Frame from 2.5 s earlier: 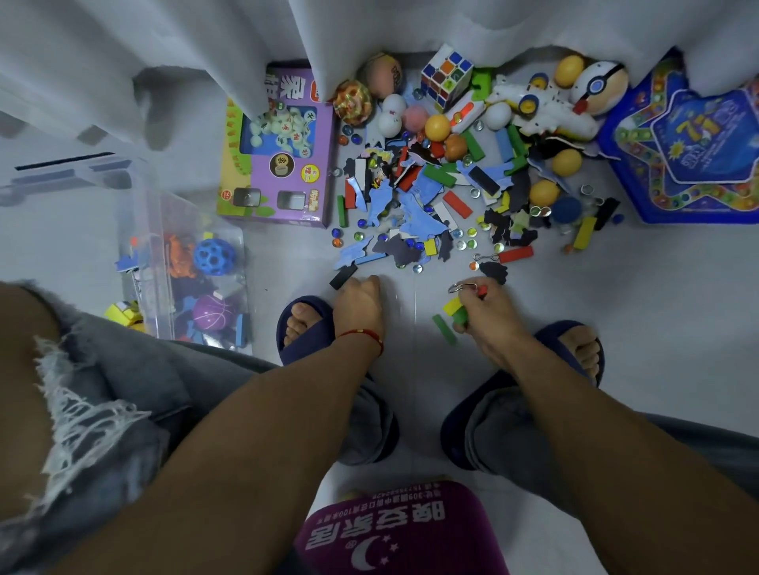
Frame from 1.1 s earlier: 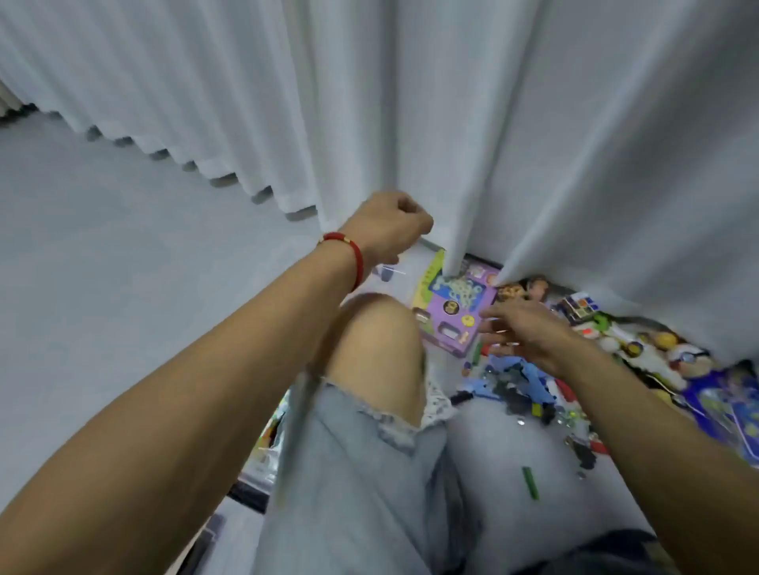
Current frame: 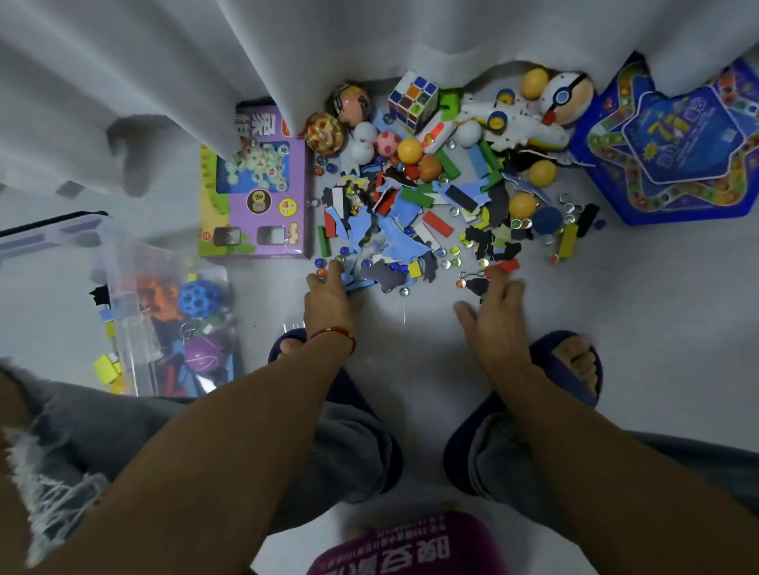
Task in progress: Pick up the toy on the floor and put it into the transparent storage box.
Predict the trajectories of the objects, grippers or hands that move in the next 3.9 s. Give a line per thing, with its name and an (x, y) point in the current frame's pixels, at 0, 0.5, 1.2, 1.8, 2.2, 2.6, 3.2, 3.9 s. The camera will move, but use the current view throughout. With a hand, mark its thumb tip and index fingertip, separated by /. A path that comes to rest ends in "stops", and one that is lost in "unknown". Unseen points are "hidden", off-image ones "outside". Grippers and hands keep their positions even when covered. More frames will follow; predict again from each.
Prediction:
green domino block: hidden (478, 299) (467, 323) (9, 246) hidden hidden hidden hidden
bunch of blue and black flat pieces: (346, 268) (352, 278) (353, 301) hidden hidden hidden hidden hidden
light blue domino block: (361, 285) (361, 285) (361, 285) (361, 285) (361, 285) (361, 285) (378, 300) (399, 319)
black animal-shaped puzzle piece: (383, 275) (383, 275) (383, 275) (383, 275) (383, 275) (383, 275) (395, 290) (394, 303)
left hand: (356, 295)/(343, 271) (349, 294)/(352, 283) (351, 317)/(349, 317) outside outside (105, 62)/(126, 96) (396, 316)/(387, 273) (387, 305)/(377, 279)
right hand: (466, 304)/(491, 274) (498, 306)/(496, 280) (456, 325)/(454, 320) outside outside (412, 205)/(422, 223) (447, 340)/(445, 325) (445, 302)/(441, 299)

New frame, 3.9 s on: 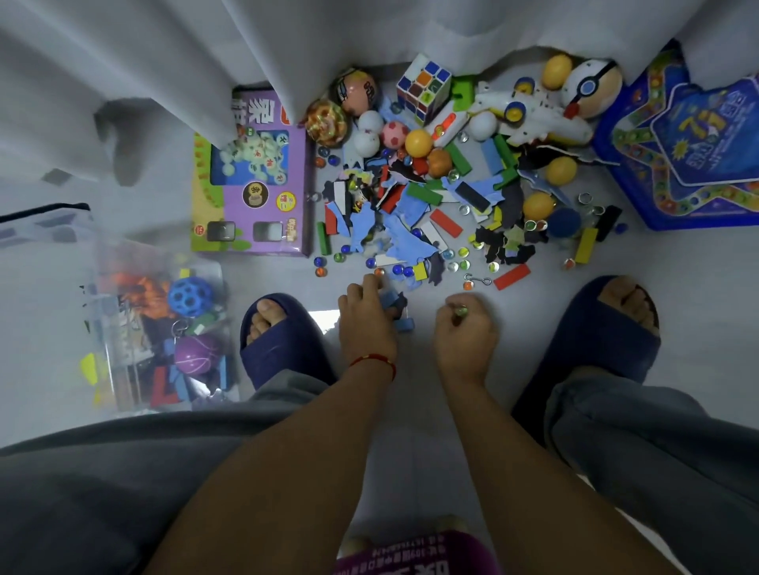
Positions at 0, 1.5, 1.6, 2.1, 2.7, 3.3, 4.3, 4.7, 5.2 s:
light blue domino block: (402, 324) (404, 338) (404, 336) (418, 310) (404, 313) hidden hidden hidden hidden
black animal-shaped puzzle piece: (397, 305) (395, 334) (396, 336) (419, 325) (415, 318) hidden hidden hidden hidden
small metal wire puzzle: (478, 281) (475, 279) (478, 278) (474, 286) (451, 287) (420, 288) hidden hidden hidden
left hand: (390, 309)/(379, 281) (410, 343)/(388, 328) (403, 339)/(390, 324) (422, 326)/(413, 311) (427, 332)/(421, 326) (344, 258)/(344, 249) outside unknown
right hand: (452, 307)/(447, 305) (493, 283)/(493, 282) (494, 287)/(495, 284) (494, 304)/(496, 293) (487, 318)/(502, 285) (419, 290)/(431, 304) outside (359, 168)/(366, 195) (482, 264)/(497, 246)

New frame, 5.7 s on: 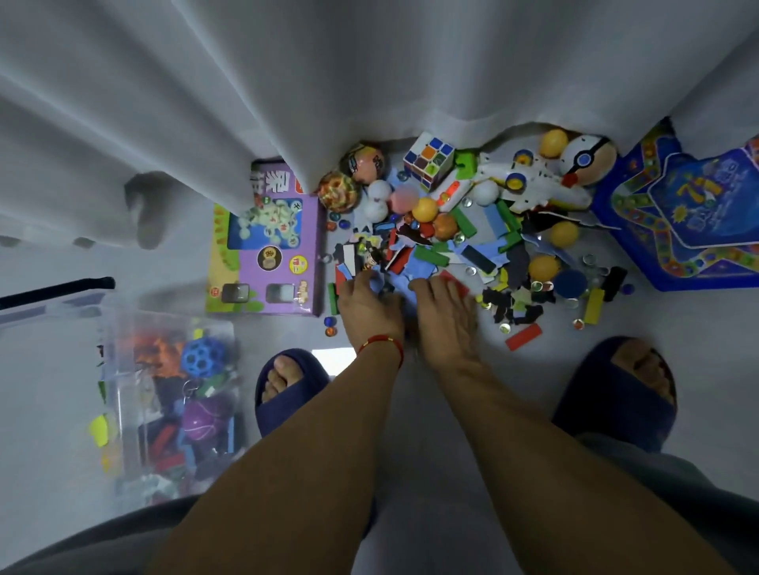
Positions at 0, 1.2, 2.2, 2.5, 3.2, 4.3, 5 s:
handful of blue and black puzzle pieces: (415, 285) (447, 296) (412, 412) (391, 463) (81, 357) hidden hidden
handful of mixed small toy pieces: (374, 285) (330, 329) (365, 385) (370, 372) outside hidden hidden
left hand: (393, 296)/(378, 275) (332, 339)/(324, 334) (357, 399)/(369, 383) (365, 382)/(368, 371) outside (402, 215)/(383, 208) (332, 215)/(345, 172)
right hand: (421, 315)/(417, 287) (433, 299)/(448, 307) (405, 418)/(409, 410) (390, 470)/(390, 449) (68, 291)/(73, 300) (610, 170)/(608, 182) (450, 166)/(409, 141)

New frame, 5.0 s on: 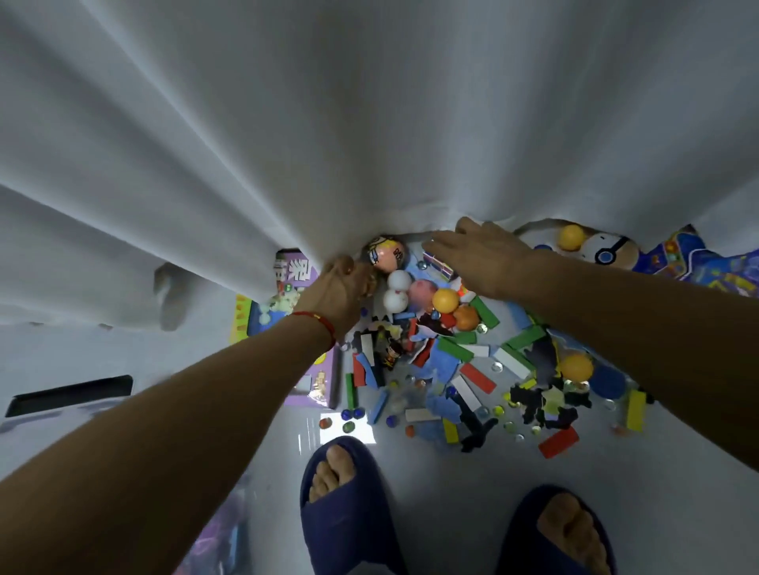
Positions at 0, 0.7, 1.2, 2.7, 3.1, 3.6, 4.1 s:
orange and yellow patterned ball: (361, 280) (348, 298) (347, 303) hidden hidden hidden hidden
peach cartoon-printed ball: (387, 253) (387, 253) (387, 253) (387, 253) (387, 253) (378, 241) (300, 294)
yellow and white toy airplane: (554, 288) (554, 288) (554, 288) (554, 288) (547, 280) (543, 253) (511, 283)
left hand: (351, 306)/(365, 264) (366, 309)/(336, 269) (366, 298)/(344, 295) (405, 364)/(394, 371) (396, 309)/(388, 285) (386, 254)/(389, 244) (327, 312)/(284, 253)
right hand: (469, 263)/(428, 238) (467, 278)/(446, 228) (452, 277)/(441, 235) (624, 340)/(621, 322) (560, 317)/(565, 281) (584, 294)/(575, 287) (534, 265)/(520, 252)

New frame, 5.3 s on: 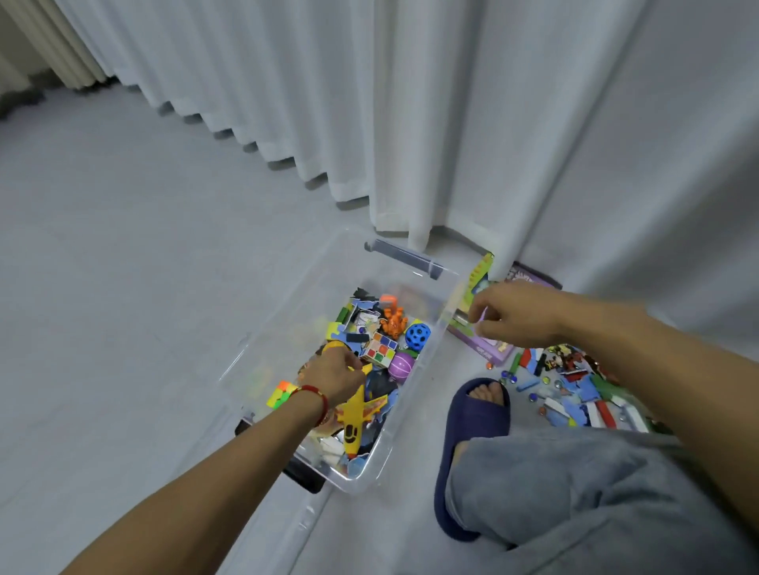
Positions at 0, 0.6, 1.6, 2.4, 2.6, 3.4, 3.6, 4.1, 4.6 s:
Poke Ball toy: (757, 401) (757, 401) (719, 377) (575, 328) (579, 329) (345, 318) (335, 358) (378, 367) (378, 367)
orange ping-pong ball: (728, 374) (728, 374) (728, 374) hidden hidden (438, 277) (363, 333) stops
white ping-pong ball: (665, 375) (665, 375) hidden hidden hidden (411, 270) (359, 320) stops
left hand: (358, 373)/(362, 371) (635, 342)/(630, 344) (716, 367)/(704, 356) (597, 342)/(590, 324) (608, 339)/(598, 320) (348, 298)/(345, 303) (332, 316)/(332, 317) (573, 321)/(573, 325) (598, 342)/(602, 318)
right hand: (476, 326)/(470, 321) outside (720, 371)/(741, 365) (672, 365)/(681, 368) (657, 372)/(675, 370) (413, 260)/(415, 264) (415, 270)/(417, 268) (706, 365)/(701, 368) (612, 356)/(618, 336)

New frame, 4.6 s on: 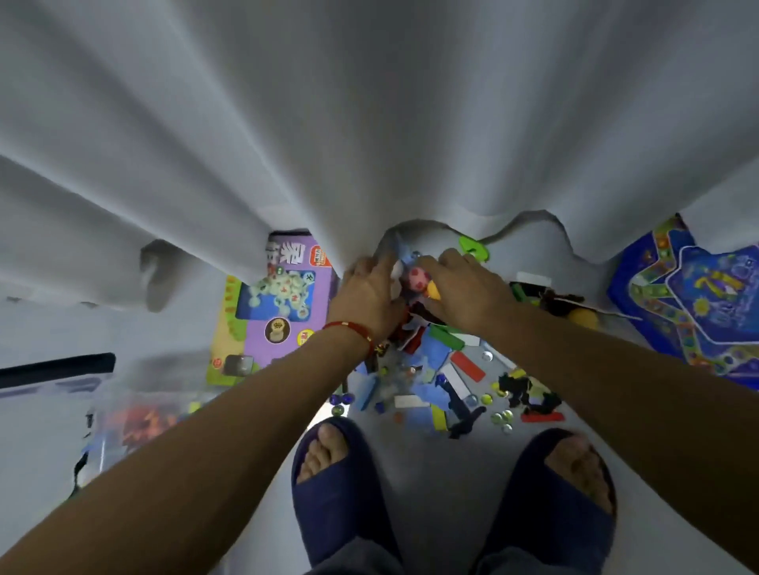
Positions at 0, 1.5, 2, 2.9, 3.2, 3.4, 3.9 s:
white ping-pong ball: (396, 269) outside outside hidden hidden hidden hidden
white ping-pong ball: (394, 288) (92, 499) (92, 499) hidden hidden hidden hidden
small pink soccer ball: (416, 279) (71, 459) (71, 459) hidden hidden hidden hidden
orange ping-pong ball: (433, 289) outside outside hidden hidden hidden hidden
orange ping-pong ball: (582, 319) (582, 319) (582, 319) (574, 325) (554, 343) (538, 356) (489, 398)
left hand: (402, 296)/(394, 257) outside (81, 499)/(95, 480) (471, 341)/(468, 325) (480, 350)/(477, 335) (475, 355)/(474, 339) (498, 376)/(503, 361)
right hand: (429, 300)/(425, 265) outside (474, 308)/(491, 304) (544, 333)/(568, 294) (567, 331)/(574, 301) (593, 318)/(592, 307) (490, 411)/(473, 354)

